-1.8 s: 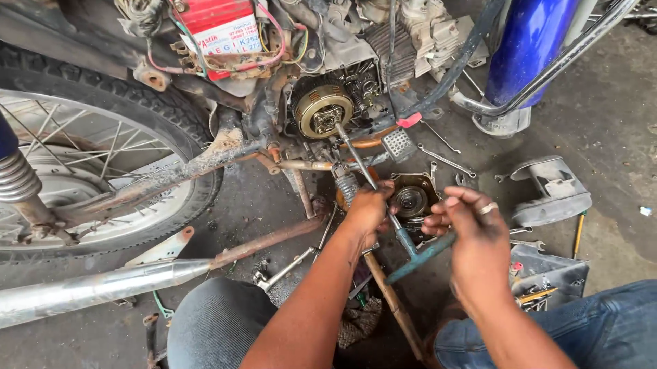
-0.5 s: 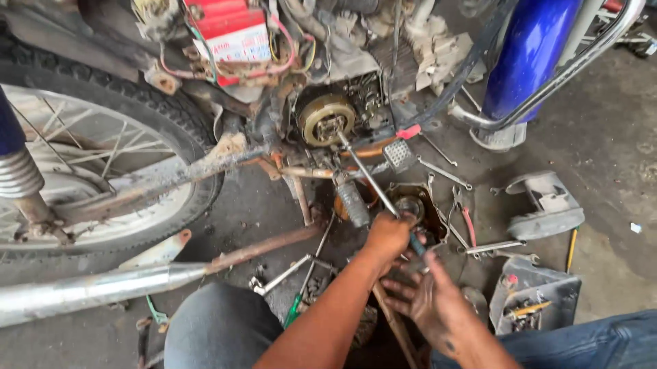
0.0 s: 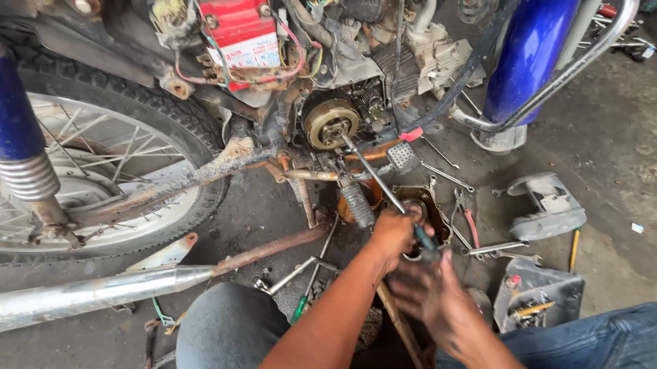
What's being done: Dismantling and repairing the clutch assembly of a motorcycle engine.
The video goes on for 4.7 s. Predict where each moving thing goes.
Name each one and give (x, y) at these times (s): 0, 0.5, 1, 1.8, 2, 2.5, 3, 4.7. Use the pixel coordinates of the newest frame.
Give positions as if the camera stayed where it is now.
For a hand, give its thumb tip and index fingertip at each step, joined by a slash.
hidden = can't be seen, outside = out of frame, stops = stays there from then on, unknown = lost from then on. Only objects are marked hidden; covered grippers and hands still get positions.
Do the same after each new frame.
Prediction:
T-handle socket wrench with teal handle: (403, 213) (403, 217) (401, 221) (393, 229) (391, 229) (382, 231) (391, 229) (395, 217)
left hand: (417, 213)/(422, 213) (414, 212)/(419, 208) (407, 211)/(410, 209) (397, 217)/(402, 212) (394, 214)/(397, 212) (385, 207)/(388, 204) (388, 206)/(393, 209) (389, 202)/(391, 201)
right hand: (438, 253)/(418, 250) (440, 261)/(443, 249) (425, 272)/(435, 247) (410, 332)/(408, 321) (408, 330)/(409, 294) (404, 322)/(402, 307) (415, 315)/(408, 311) (393, 344)/(391, 349)

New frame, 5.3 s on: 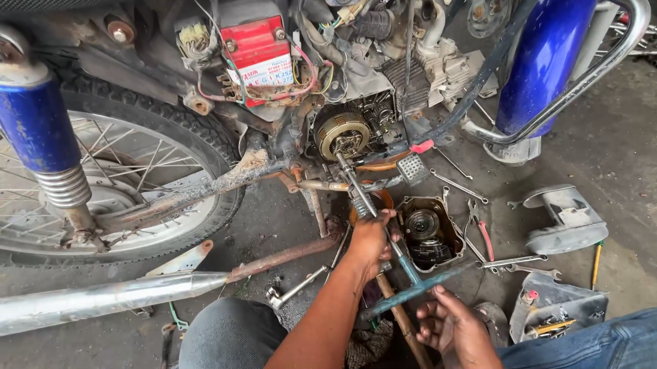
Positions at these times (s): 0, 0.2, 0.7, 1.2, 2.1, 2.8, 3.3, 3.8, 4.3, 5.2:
T-handle socket wrench with teal handle: (390, 238) (387, 240) (394, 236) (390, 235) (401, 236) (409, 233) (411, 233) (406, 234) (398, 242) (394, 244)
left hand: (384, 212)/(395, 214) (383, 214)/(391, 214) (398, 226)/(402, 221) (398, 219)/(400, 216) (407, 223)/(409, 219) (415, 222)/(417, 216) (417, 218)/(417, 215) (407, 217)/(407, 210) (401, 225)/(404, 221) (394, 223)/(396, 221)
right hand: (440, 290)/(427, 298) (429, 288)/(423, 295) (399, 328)/(404, 301) (429, 306)/(442, 282) (489, 279)/(457, 283) (459, 286)/(449, 282) (462, 279)/(453, 279) (408, 338)/(405, 340) (432, 310)/(432, 300) (438, 281)/(431, 273)

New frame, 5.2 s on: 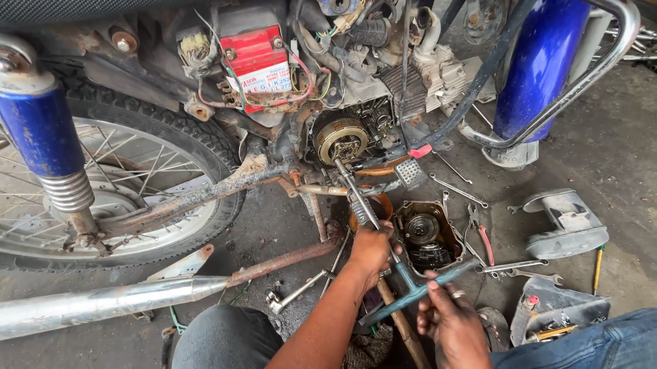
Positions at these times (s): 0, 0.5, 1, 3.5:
T-handle socket wrench with teal handle: (390, 248) (382, 243) (388, 245) (408, 256)
left hand: (390, 228)/(392, 226) (383, 227)/(388, 229) (389, 225)/(391, 228) (412, 243)/(415, 241)

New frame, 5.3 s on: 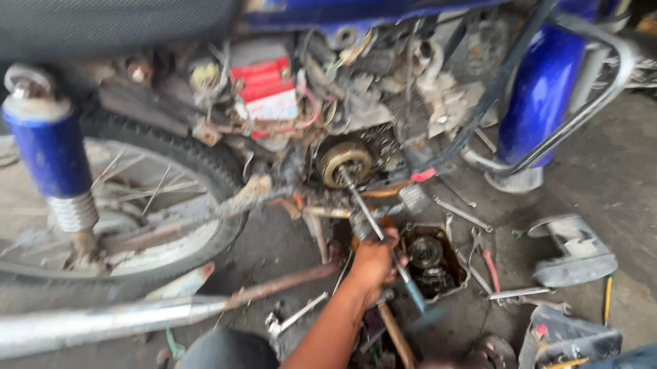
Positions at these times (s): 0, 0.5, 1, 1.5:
T-handle socket wrench with teal handle: (392, 256) (414, 262) hidden hidden
left hand: (390, 236)/(395, 233) (422, 273)/(410, 284) (387, 301)/(370, 303) (346, 192)/(340, 193)
right hand: (547, 348)/(527, 351) (505, 142)/(463, 135) (360, 178)/(359, 182) (363, 177)/(359, 189)

